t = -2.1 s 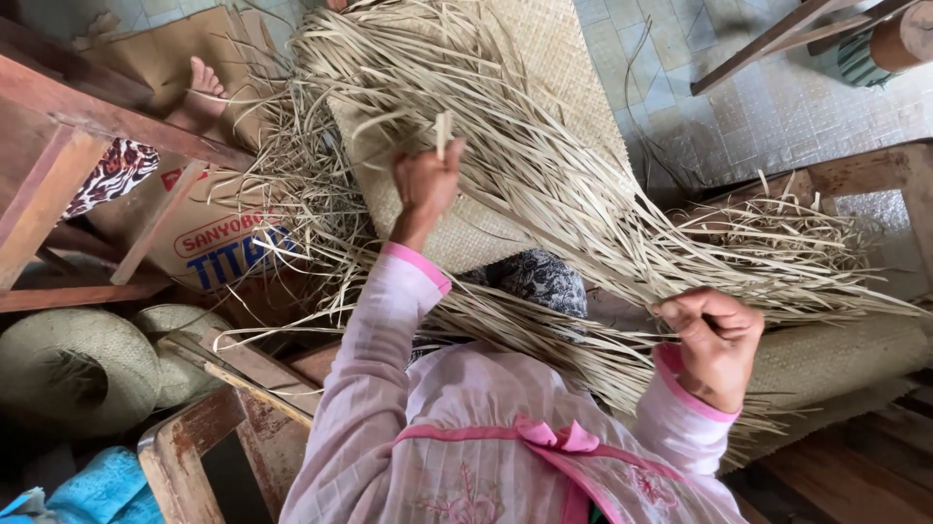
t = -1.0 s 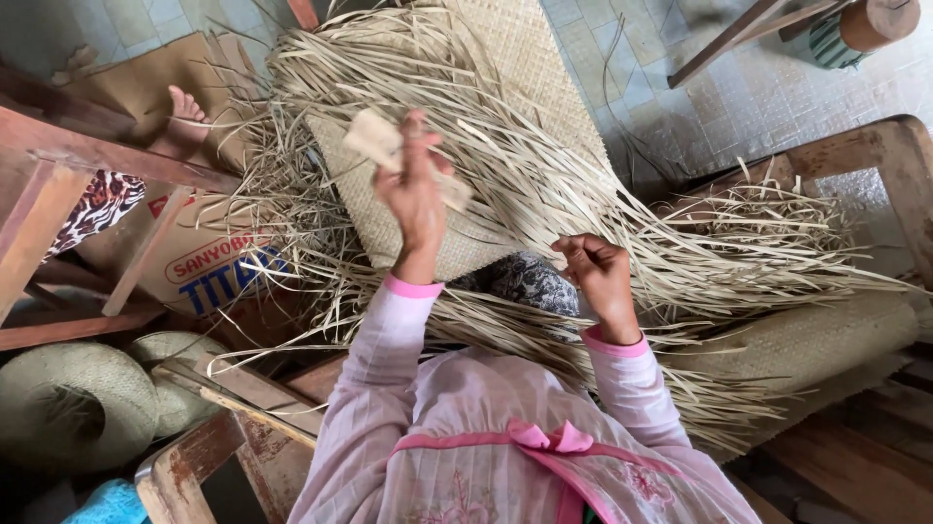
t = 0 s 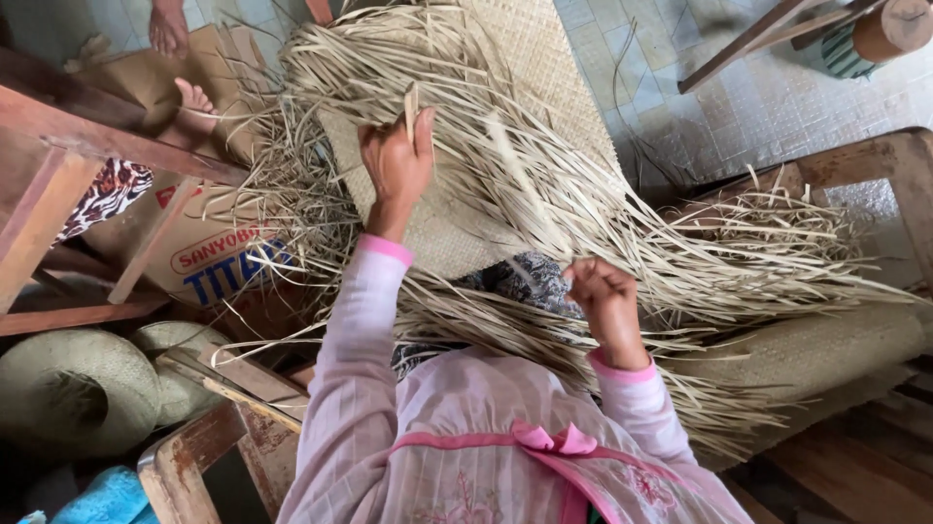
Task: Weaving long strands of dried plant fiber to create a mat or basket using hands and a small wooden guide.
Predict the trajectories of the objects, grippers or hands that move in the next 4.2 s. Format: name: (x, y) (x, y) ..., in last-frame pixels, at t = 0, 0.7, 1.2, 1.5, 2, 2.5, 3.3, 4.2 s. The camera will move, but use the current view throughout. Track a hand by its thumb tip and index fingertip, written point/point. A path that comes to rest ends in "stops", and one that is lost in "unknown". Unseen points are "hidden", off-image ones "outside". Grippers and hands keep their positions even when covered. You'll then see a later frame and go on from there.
small flat wooden guide: (411, 112) (524, 180) (551, 226) (550, 280) (231, 135) outside (381, 69) (490, 221)
single dried fiber strand: (522, 196) (547, 298) (630, 182) (741, 213) (679, 243) (682, 220) (579, 151) hidden
left hand: (441, 117)/(425, 133) (538, 169)/(537, 172) (557, 238)/(570, 218) (552, 304)/(558, 267) (240, 152)/(224, 124) (300, 24)/(297, 25) (384, 72)/(381, 55) (503, 234)/(507, 225)
right hand: (578, 266)/(564, 282) (555, 264)/(550, 276) (599, 232)/(592, 228) (682, 240)/(688, 231) (886, 277)/(888, 273) (800, 295)/(798, 282) (727, 259)/(718, 257) (659, 284)/(653, 279)

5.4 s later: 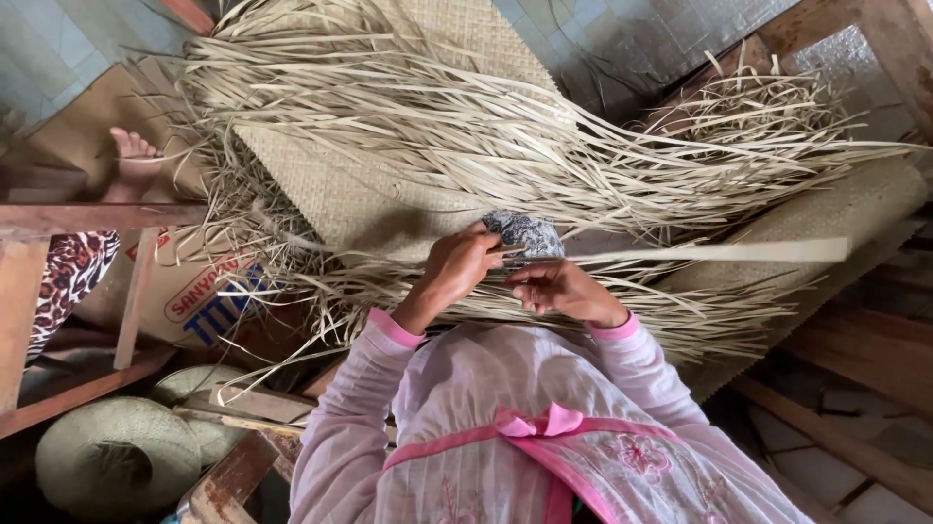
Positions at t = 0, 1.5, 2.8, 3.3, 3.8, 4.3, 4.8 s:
small flat wooden guide: (499, 250) (267, 255) (484, 276) (473, 271) (166, 270) (217, 183) (518, 194)
single dried fiber strand: (656, 255) (624, 311) (527, 249) (606, 194) (534, 262) (592, 135) (468, 162)
left hand: (501, 258)/(500, 250) (276, 267)/(276, 237) (483, 273)/(492, 261) (476, 272)/(493, 258) (177, 252)/(172, 244) (237, 173)/(230, 173) (534, 190)/(505, 188)
right hand: (513, 294)/(504, 285) (685, 249)/(674, 253) (527, 255)/(533, 228) (586, 217)/(563, 223) (862, 243)/(854, 226) (609, 173)/(597, 177) (512, 204)/(514, 221)

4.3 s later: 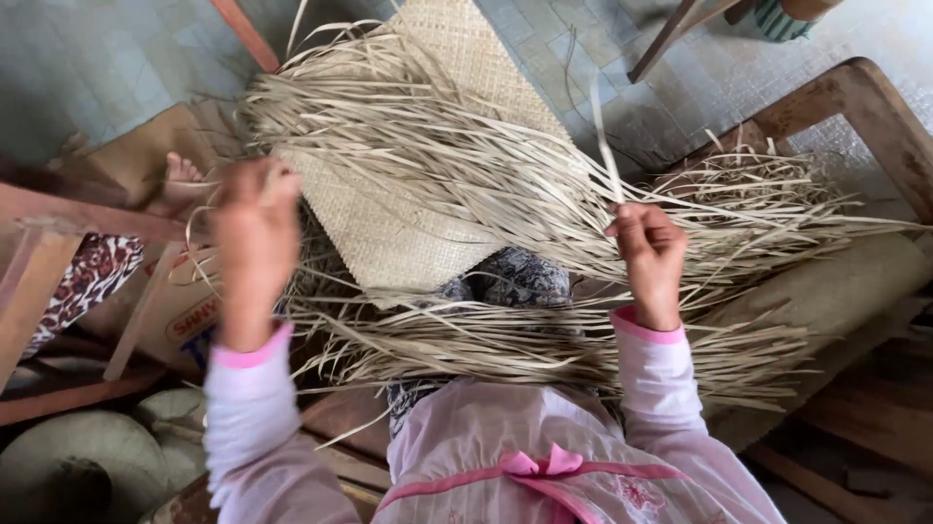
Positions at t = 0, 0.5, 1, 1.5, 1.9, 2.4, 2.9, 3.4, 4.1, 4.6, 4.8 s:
small flat wooden guide: (271, 182) (540, 218) (519, 201) (434, 129) (380, 106) (536, 203) (340, 118) (525, 239) (469, 140) (507, 198) (555, 223)
single dried fiber strand: (609, 175) (496, 188) (492, 194) (476, 215) (480, 201) (528, 217) (461, 203) (530, 263) (491, 231) (543, 233) (542, 231)
left hand: (291, 175)/(283, 176) (555, 214)/(528, 214) (538, 200)/(510, 221) (449, 128)/(432, 156) (401, 96)/(399, 130) (556, 208)/(526, 225) (369, 109)/(371, 147) (535, 230)/(518, 237) (484, 145)/(465, 158) (537, 198)/(512, 205) (572, 223)/(537, 227)
right hand: (624, 209)/(613, 213) (533, 230)/(534, 246) (521, 232)/(524, 247) (507, 254)/(512, 274) (547, 253)/(546, 266) (528, 238)/(533, 255) (541, 251)/(537, 267) (532, 246)/(539, 262) (523, 265)/(523, 283) (546, 225)/(539, 237) (543, 241)/(543, 260)

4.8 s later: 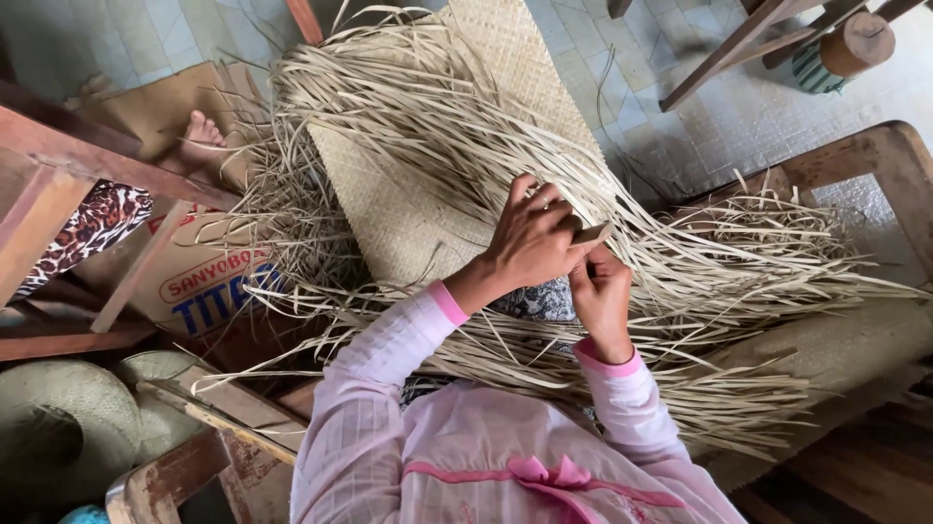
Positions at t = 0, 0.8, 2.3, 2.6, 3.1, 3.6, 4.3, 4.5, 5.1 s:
small flat wooden guide: (589, 234) (499, 186) (560, 252) (374, 197) (39, 219) (484, 203) (522, 227) (517, 227) (407, 152)
single dried fiber strand: (571, 240) (567, 233) (736, 233) (593, 280) (612, 303) (519, 240) (524, 254) (519, 258) (481, 237)
left hand: (607, 236)/(568, 236) (538, 182)/(514, 197) (578, 265)/(579, 257) (378, 194)/(386, 198) (39, 107)/outside (517, 200)/(495, 226) (540, 231)/(512, 249) (536, 222)/(511, 247) (425, 149)/(404, 168)
right hand: (569, 250)/(566, 269) (576, 230)/(566, 238) (686, 236)/(692, 232) (872, 306)/(869, 299) (609, 277)/(611, 251) (523, 254)/(526, 248) (523, 262)/(516, 268) (524, 266)/(519, 278) (559, 288)/(548, 297)

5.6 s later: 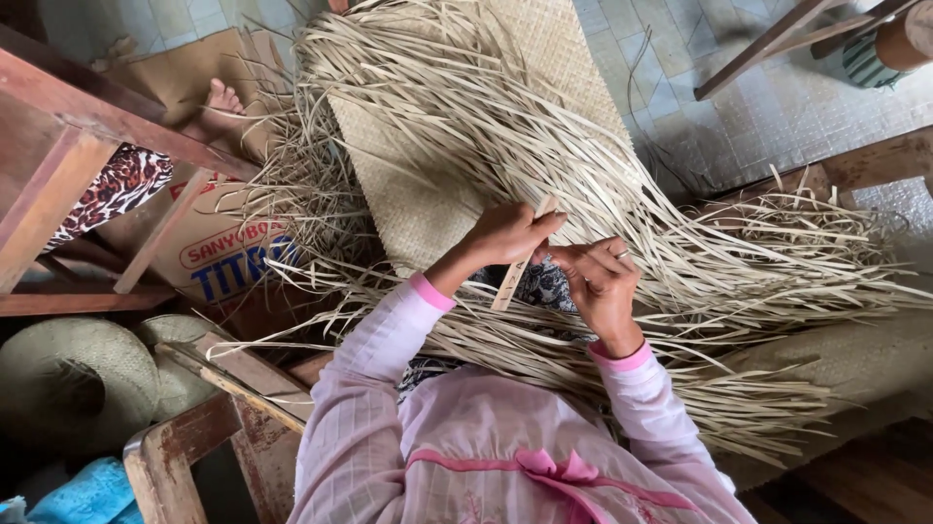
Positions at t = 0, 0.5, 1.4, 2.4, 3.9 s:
small flat wooden guide: (523, 253) (559, 224) (557, 216) (563, 235) (505, 232)
single dried fiber strand: (551, 249) (554, 252) (550, 251) (570, 258) (543, 241)
left hand: (567, 218)/(534, 252) (570, 227)/(540, 242) (578, 224)/(545, 250) (584, 240)/(557, 243) (526, 202)/(527, 215)
right hand: (553, 254)/(548, 253) (556, 263)/(552, 274) (554, 263)/(549, 275) (562, 263)/(563, 269) (549, 255)/(539, 261)

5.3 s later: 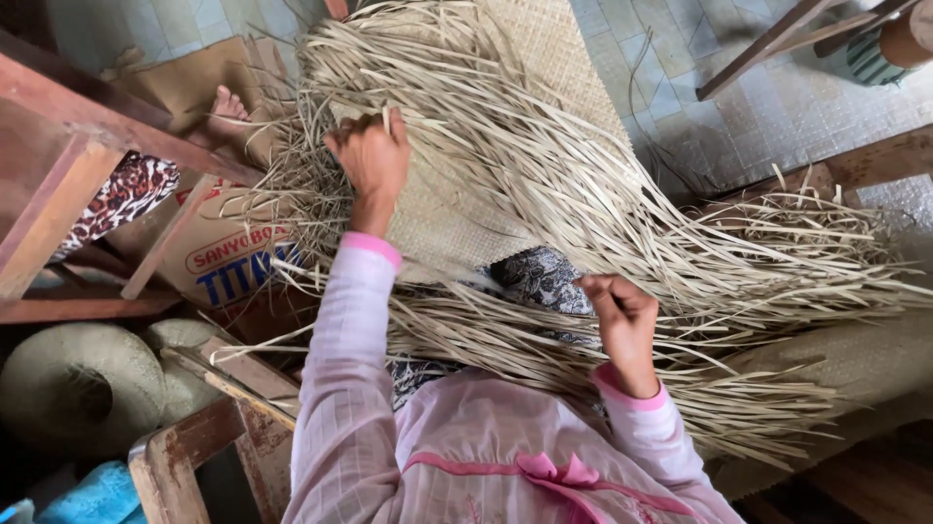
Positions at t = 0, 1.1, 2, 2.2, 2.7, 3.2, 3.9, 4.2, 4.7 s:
small flat wooden guide: (386, 124) (403, 107) (567, 243) (560, 224) (374, 114) (527, 247) (90, 81) (274, 160) (419, 222)
single dried fiber strand: (496, 226) (515, 265) (557, 273) (551, 265) (492, 228) (723, 207) (435, 176) (403, 224) (527, 263)
left hand: (408, 121)/(398, 131) (428, 91)/(418, 90) (574, 248)/(553, 248) (566, 223)/(550, 233) (391, 92)/(386, 120) (534, 247)/(520, 255) (89, 14)/outside (289, 63)/(289, 38) (493, 206)/(499, 196)
right hand: (584, 278)/(571, 285) (545, 304)/(542, 316) (548, 279)/(549, 297) (545, 273)/(548, 295) (598, 289)/(588, 296) (688, 241)/(686, 229) (586, 268)/(581, 254) (539, 267)/(536, 255) (519, 262)/(520, 250)

